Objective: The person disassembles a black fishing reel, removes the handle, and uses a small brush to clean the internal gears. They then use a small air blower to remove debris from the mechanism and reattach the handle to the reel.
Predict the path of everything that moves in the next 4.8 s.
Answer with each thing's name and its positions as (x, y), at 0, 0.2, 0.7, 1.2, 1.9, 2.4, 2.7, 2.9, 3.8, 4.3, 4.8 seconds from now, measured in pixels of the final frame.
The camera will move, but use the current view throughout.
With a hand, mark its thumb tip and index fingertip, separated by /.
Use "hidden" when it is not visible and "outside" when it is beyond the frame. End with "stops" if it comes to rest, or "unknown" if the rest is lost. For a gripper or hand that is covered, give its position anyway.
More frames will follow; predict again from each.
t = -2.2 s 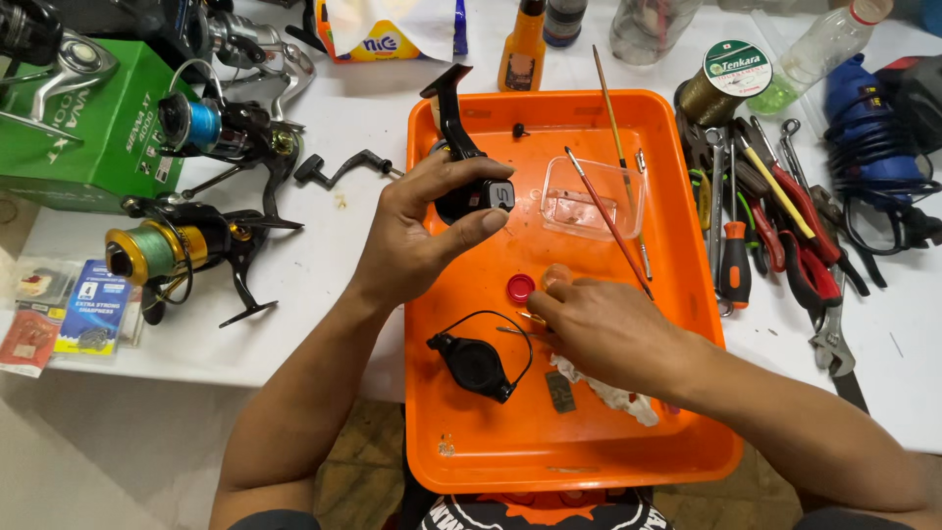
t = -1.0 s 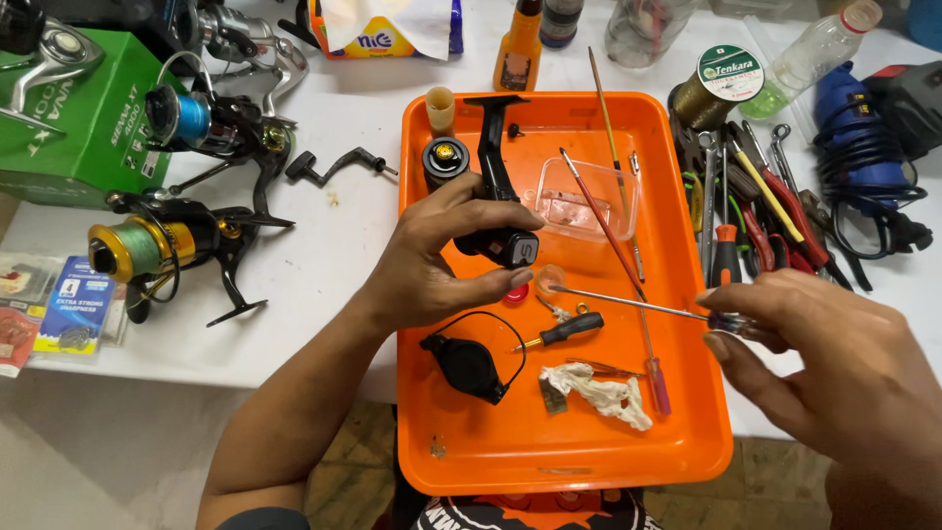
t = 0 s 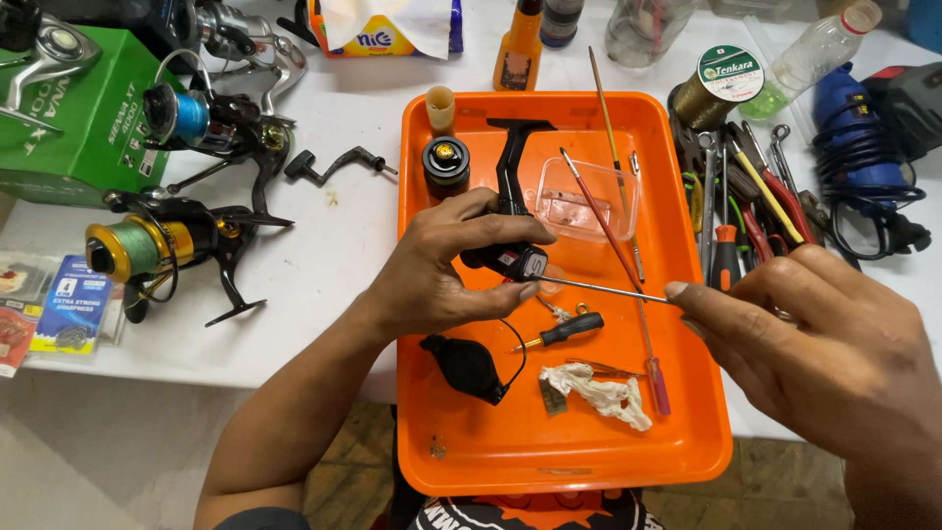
black fishing reel body: (505, 246) (505, 246) (509, 245) (511, 245) (513, 244) (514, 240) (505, 225) (515, 238) (531, 257) (547, 256) (571, 203)
long screwdriver with clear handle: (665, 300) (662, 300) (657, 311) (652, 315) (653, 312) (652, 315) (610, 374) (577, 393) (575, 440) stops
left hand: (542, 289)/(550, 238) (542, 290)/(550, 238) (542, 295)/(550, 245) (540, 291)/(548, 245) (544, 289)/(550, 248) (547, 283)/(552, 245) (530, 261)/(542, 228) (559, 271)/(554, 231) (563, 280)/(566, 236) (572, 289)/(581, 246) (496, 229)/(429, 153)
right hand: (701, 314)/(679, 289) (708, 308)/(675, 289) (728, 331)/(673, 303) (697, 337)/(665, 314) (678, 338)/(657, 309) (681, 333)/(648, 313) (631, 380)/(623, 365) (587, 393)/(593, 380) (570, 289)/(572, 274) (548, 307)/(558, 241) (590, 233)/(595, 200)

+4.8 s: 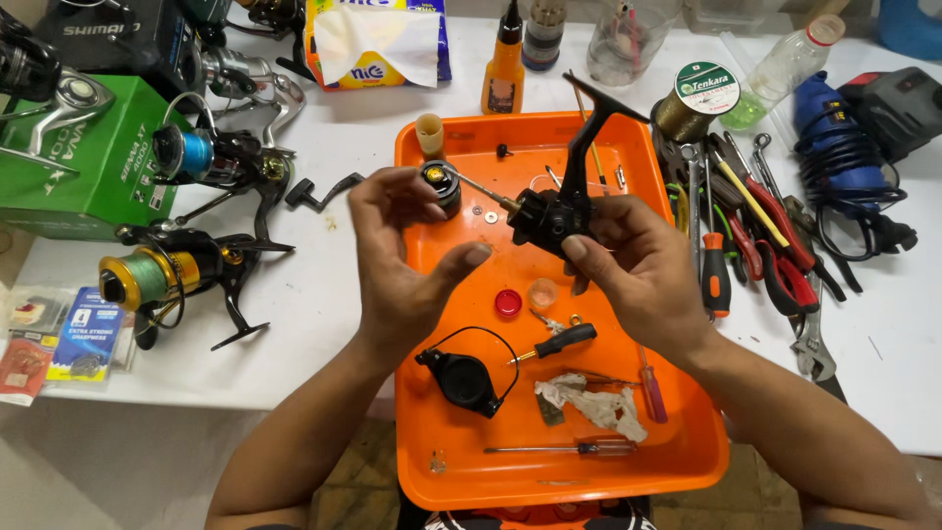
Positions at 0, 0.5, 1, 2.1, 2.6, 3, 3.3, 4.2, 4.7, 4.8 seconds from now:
black fishing reel body: (553, 218) (528, 235) (527, 251) (529, 252) (533, 266) (531, 266) (531, 265) (533, 266) (531, 255) (530, 254)
left hand: (479, 246)/(415, 178) (533, 263)/(523, 203) (529, 276)/(531, 224) (523, 279)/(522, 219) (530, 299)/(534, 236) (526, 297)/(527, 239) (524, 294)/(526, 238) (528, 296)/(535, 238) (527, 284)/(519, 229) (527, 282)/(520, 230)
right hand: (572, 246)/(577, 214) (533, 276)/(553, 224) (561, 259)/(551, 200) (541, 305)/(563, 251) (572, 261)/(546, 234) (546, 316)/(585, 248) (537, 312)/(578, 254) (572, 261)/(554, 229) (531, 293)/(567, 235) (531, 293)/(567, 246)

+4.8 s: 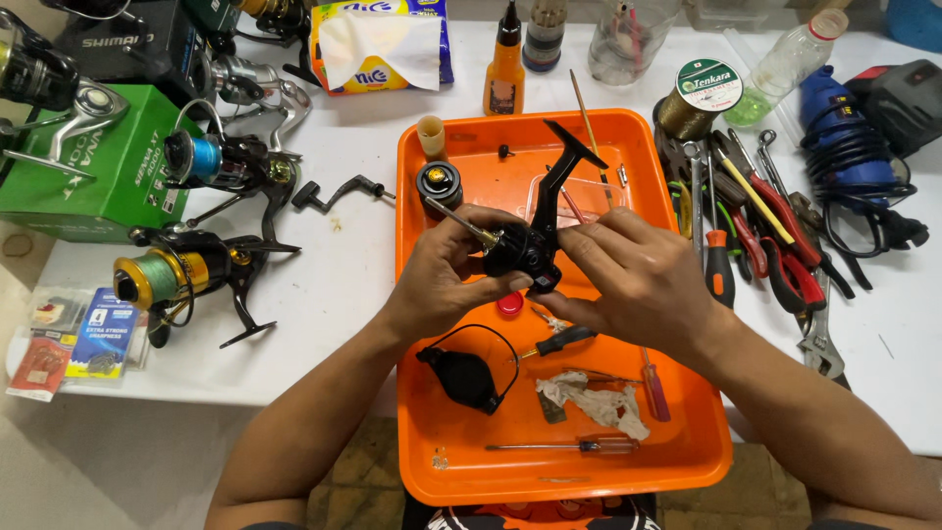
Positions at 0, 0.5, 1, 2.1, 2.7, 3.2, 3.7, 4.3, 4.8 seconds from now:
black fishing reel body: (527, 252) (527, 260) (494, 242) (502, 263) (500, 267) (499, 263) (489, 251) (495, 253) (504, 260)
left hand: (524, 279)/(517, 228) (527, 288)/(530, 236) (502, 273)/(494, 218) (497, 260)/(518, 253) (503, 256)/(524, 251) (508, 251)/(523, 249) (492, 251)/(494, 236) (498, 248)/(499, 244) (499, 254)/(511, 252)
right hand: (529, 290)/(564, 244) (558, 259)/(551, 201) (560, 264)/(567, 212) (552, 280)/(553, 282) (546, 289)/(555, 288) (548, 284)/(551, 283) (617, 233)/(610, 228) (578, 301)/(592, 264) (547, 282)/(554, 268)

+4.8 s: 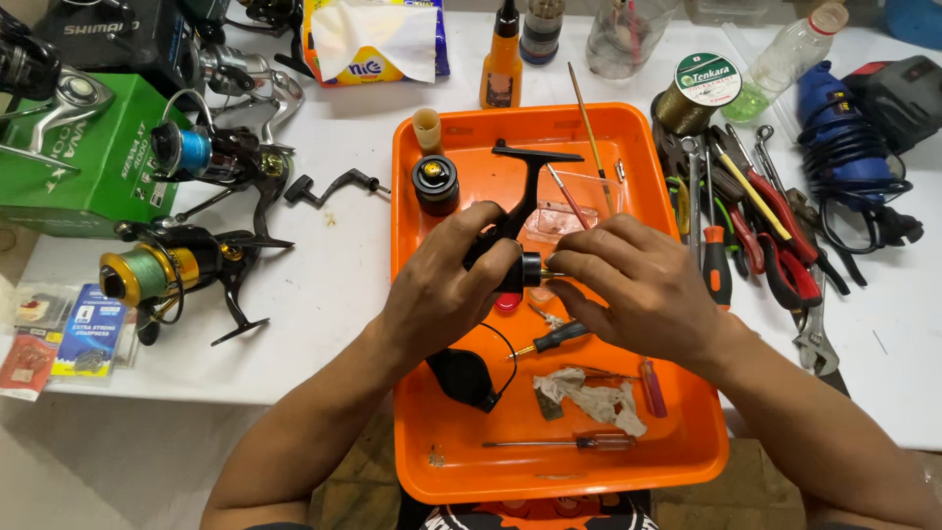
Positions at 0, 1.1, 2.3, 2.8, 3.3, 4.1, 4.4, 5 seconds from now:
black fishing reel body: (502, 256) (467, 215) (466, 233) (481, 243) (483, 246) (419, 188) (428, 191) (458, 213)
left hand: (497, 250)/(509, 248) (455, 218)/(478, 192) (506, 261)/(458, 223) (490, 234)/(498, 218) (489, 232)/(499, 221) (458, 209)/(423, 153) (466, 207)/(434, 157) (487, 227)/(464, 177)
right hand: (546, 279)/(553, 264) (526, 225)/(543, 201) (498, 293)/(548, 232) (525, 261)/(534, 249) (528, 260)/(541, 255) (570, 271)/(593, 213) (507, 406)/(445, 342) (535, 359)/(520, 309)

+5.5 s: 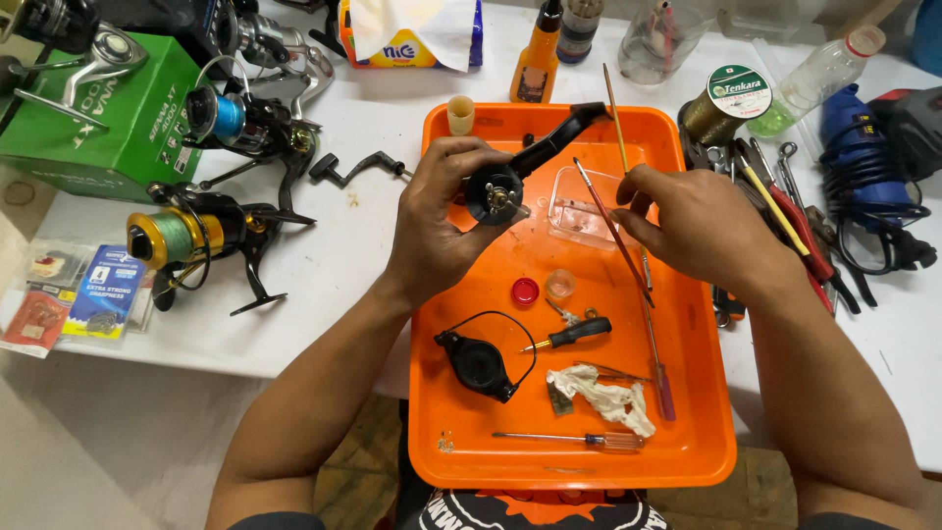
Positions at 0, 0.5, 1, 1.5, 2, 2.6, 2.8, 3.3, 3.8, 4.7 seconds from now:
black fishing reel body: (495, 188) (475, 170) (421, 134) (394, 134) (427, 160) (388, 138) (387, 138) (422, 158) (435, 187) (455, 214)
red-handled small brush: (615, 231) (609, 223) (633, 134) outside outside (436, 3) (429, 1) (494, 74) (520, 109) (560, 91)
small yellowish grease cup: (461, 115) (461, 115) (461, 115) (461, 115) (461, 115) (460, 116) (463, 107) (509, 215) (505, 242) (505, 242)
left hand: (524, 211)/(506, 160) (511, 191)/(487, 144) (461, 146)/(422, 105) (435, 129)/(390, 104) (468, 158)/(406, 87) (443, 149)/(356, 65) (444, 148)/(376, 73) (470, 172)/(448, 138) (477, 200)/(475, 185) (502, 259)/(492, 216)
right hand: (620, 215)/(630, 200) (616, 214)/(587, 216) (618, 196)/(606, 192) (648, 163)/(634, 154) (542, 93)/(511, 80) (462, 134)/(444, 71) (463, 129)/(440, 67) (511, 235)/(491, 170) (525, 259)/(505, 194) (559, 231)/(561, 230)

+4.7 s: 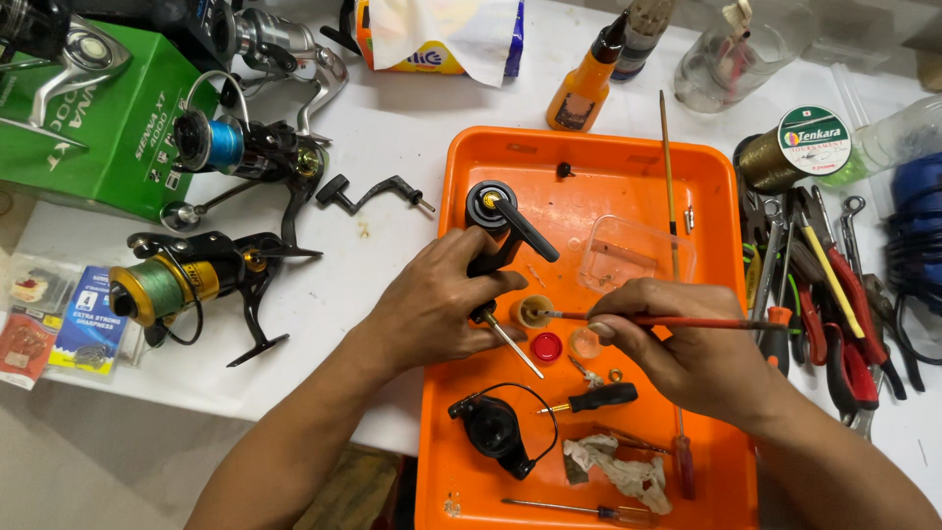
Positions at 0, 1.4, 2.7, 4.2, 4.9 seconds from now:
black fishing reel body: (478, 277) (479, 280) (484, 298) (499, 302) (498, 321)
red-handled small brush: (665, 321) (667, 300) (696, 328) (706, 405) (681, 338)
left hand: (528, 333)/(520, 284) (524, 330)/(525, 283) (515, 329)/(527, 266) (513, 326)/(536, 253) (506, 337)/(537, 275)
right hand: (600, 326)/(601, 320) (607, 302)/(601, 302) (659, 332)/(641, 316) (647, 390)/(635, 357) (644, 338)/(628, 330)

